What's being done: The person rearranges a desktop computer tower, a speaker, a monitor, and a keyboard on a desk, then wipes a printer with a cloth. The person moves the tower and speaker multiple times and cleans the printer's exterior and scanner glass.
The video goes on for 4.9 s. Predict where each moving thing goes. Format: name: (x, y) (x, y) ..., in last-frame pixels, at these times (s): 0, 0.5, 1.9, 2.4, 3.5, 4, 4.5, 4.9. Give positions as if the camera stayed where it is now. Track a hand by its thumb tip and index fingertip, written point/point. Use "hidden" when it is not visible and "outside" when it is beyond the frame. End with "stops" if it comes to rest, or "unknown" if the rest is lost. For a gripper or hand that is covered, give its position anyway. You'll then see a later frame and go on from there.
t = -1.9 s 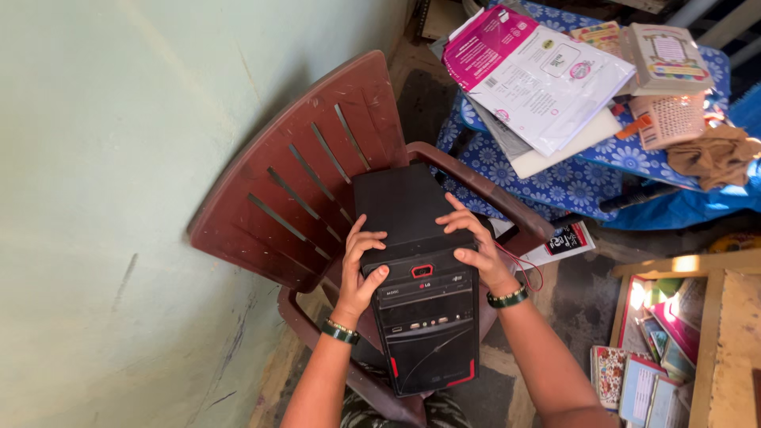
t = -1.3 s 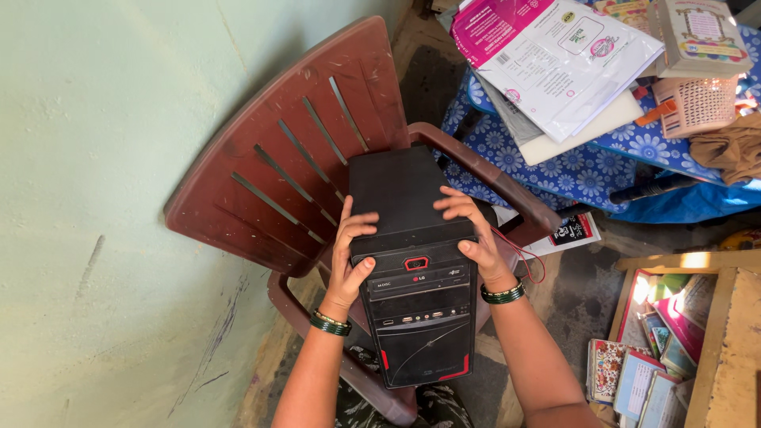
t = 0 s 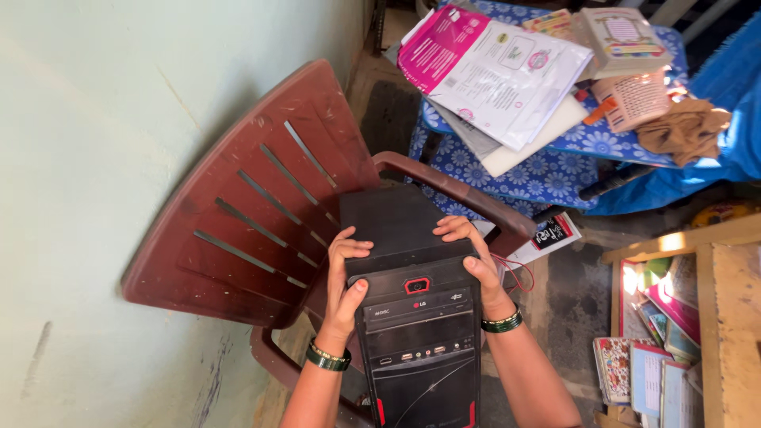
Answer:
black computer tower with red trim: (414, 304) (459, 326) outside hidden hidden hidden outside outside
left hand: (365, 282)/(366, 256) (416, 286)/(420, 256) outside unknown
right hand: (469, 262)/(446, 242) (537, 292)/(511, 260) outside unknown

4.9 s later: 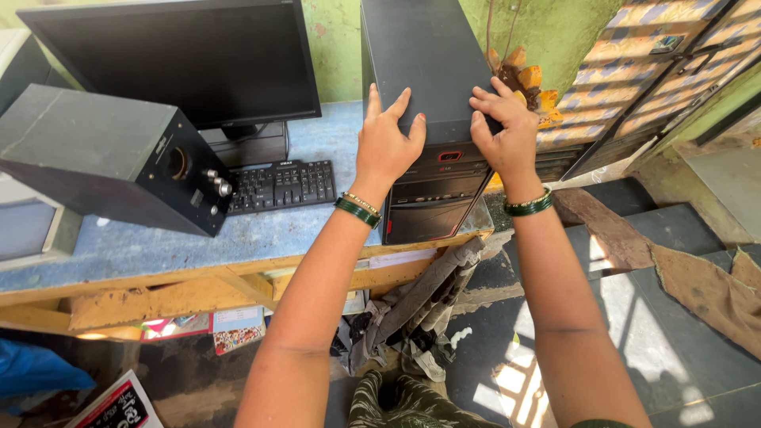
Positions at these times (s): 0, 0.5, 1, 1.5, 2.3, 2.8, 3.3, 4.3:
black computer tower with red trim: (430, 119) (440, 107) (440, 101) (435, 96) (433, 98) (431, 96) (427, 88) (436, 90)
left hand: (420, 119)/(406, 89) (424, 88)/(415, 59) (426, 82)/(420, 54) (421, 75)/(421, 49) (419, 74)/(422, 46) (415, 70)/(421, 45) (425, 67)/(414, 57) (329, 156)/(303, 121)
right hand: (478, 113)/(474, 100) (486, 82)/(480, 70) (487, 76)/(482, 64) (485, 71)/(480, 57) (491, 69)/(484, 57) (491, 66)/(485, 56) (493, 62)/(485, 53) (344, 139)/(348, 106)

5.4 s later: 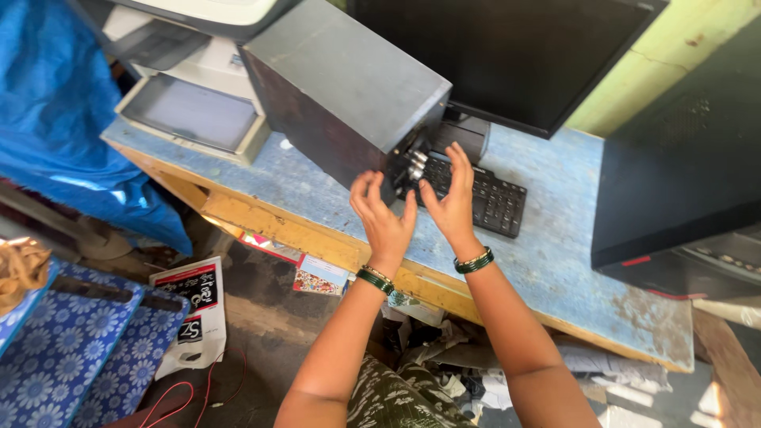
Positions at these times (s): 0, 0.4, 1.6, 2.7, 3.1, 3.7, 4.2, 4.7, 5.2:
dark gray box speaker: (347, 101) (346, 102) (336, 130) (307, 141) (308, 133) (302, 135) (296, 138) (313, 133) (313, 136)
black keyboard: (476, 197) (476, 197) (476, 197) (476, 197) (476, 197) (476, 197) (457, 206) (462, 212) (472, 205)
left hand: (409, 192)/(377, 174) (407, 162)/(350, 140) (340, 209)/(269, 165) (340, 211)/(266, 199) (358, 197)/(291, 186) (359, 196)/(299, 188) (357, 198)/(297, 195) (358, 197)/(292, 183) (332, 200)/(271, 167)
right hand: (422, 181)/(449, 148) (413, 143)/(449, 96) (367, 186)/(384, 159) (358, 184)/(371, 156) (368, 177)/(383, 139) (386, 208)/(398, 164) (385, 216)/(389, 172) (400, 213)/(401, 176) (427, 222)/(421, 176)

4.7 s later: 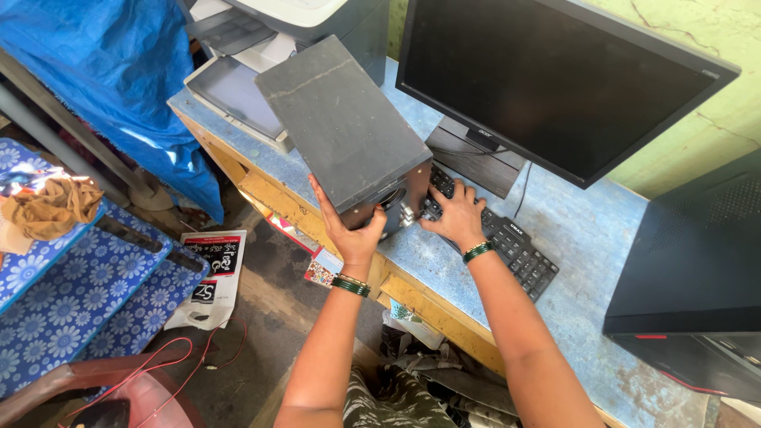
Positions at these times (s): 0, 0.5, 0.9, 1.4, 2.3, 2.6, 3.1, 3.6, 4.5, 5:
dark gray box speaker: (347, 136) (347, 138) (352, 140) (347, 133) (345, 124) (342, 119) (340, 112) stops
black flat-screen monitor: (549, 86) (549, 86) (549, 86) (549, 86) (549, 86) (549, 86) (549, 86) (549, 86) (502, 56) (504, 57)
black keyboard: (487, 235) (499, 229) stops
left hand: (378, 205)/(314, 183) (353, 205)/(298, 165) (343, 202)/(295, 155) (325, 196)/(280, 141) (303, 170)/(274, 111) (300, 172)/(247, 141) (452, 211)/(463, 180) (510, 110)/(503, 47) (480, 8)/outside (486, 6)/outside
right hand: (422, 226)/(430, 189) (450, 239)/(451, 191) (433, 237)/(450, 177) (351, 199)/(388, 143) (328, 182)/(373, 138) (330, 189)/(374, 139) (486, 204)/(524, 180) (604, 129)/(675, 100) (576, 40)/(615, 12) (571, 33)/(604, 21)

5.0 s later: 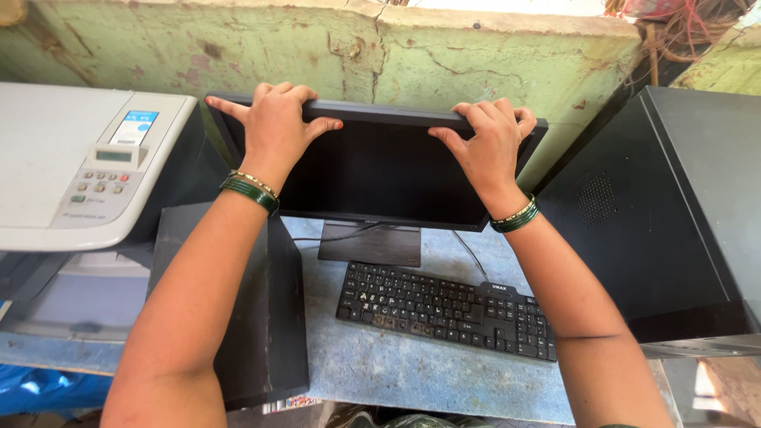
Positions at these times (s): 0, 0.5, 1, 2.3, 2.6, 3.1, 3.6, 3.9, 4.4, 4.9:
black flat-screen monitor: (378, 166) (410, 156) (468, 155) (476, 138) stops
black keyboard: (447, 310) (447, 310) (447, 310) (447, 310) (447, 310) (449, 289) stops
left hand: (336, 128)/(312, 99) (374, 120)/(349, 91) (440, 116)/(416, 97) (462, 219)/(454, 178) (451, 275)/(433, 243) (447, 274)/(428, 252) (441, 274)/(421, 250) (421, 283)/(412, 258) (344, 347)/(348, 323) (195, 398)/(103, 411)
right hand: (432, 131)/(457, 112) (468, 123)/(496, 105) (535, 122)/(561, 105) (510, 172)/(542, 127) (465, 273)/(479, 241) (466, 291)/(474, 265) (463, 288)/(470, 263) (430, 295)/(435, 263) (326, 337)/(332, 288) (206, 397)/(207, 378)

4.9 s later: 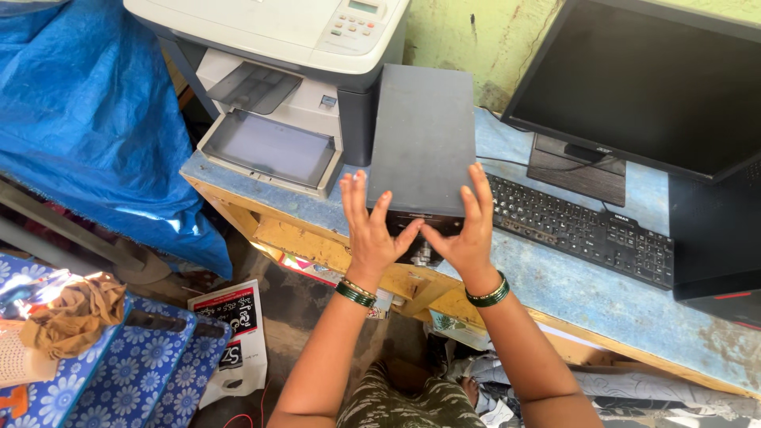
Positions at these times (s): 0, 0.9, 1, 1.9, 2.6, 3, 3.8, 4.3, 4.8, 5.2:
dark gray box speaker: (422, 157) (441, 126) (441, 113) (442, 93) (440, 88) (444, 93) (449, 97) stops
left hand: (417, 217)/(383, 190) (417, 171)/(387, 120) (419, 155)/(390, 105) (423, 126)/(398, 77) (421, 125)/(395, 81) (423, 125)/(400, 83) (419, 128)/(394, 80) stops
right hand: (421, 222)/(466, 186) (442, 178)/(482, 155) (443, 162)/(482, 138) (443, 126)/(479, 101) (438, 127)/(489, 95) (439, 129)/(484, 100) (439, 131)/(461, 117) (441, 133)/(461, 122) stops

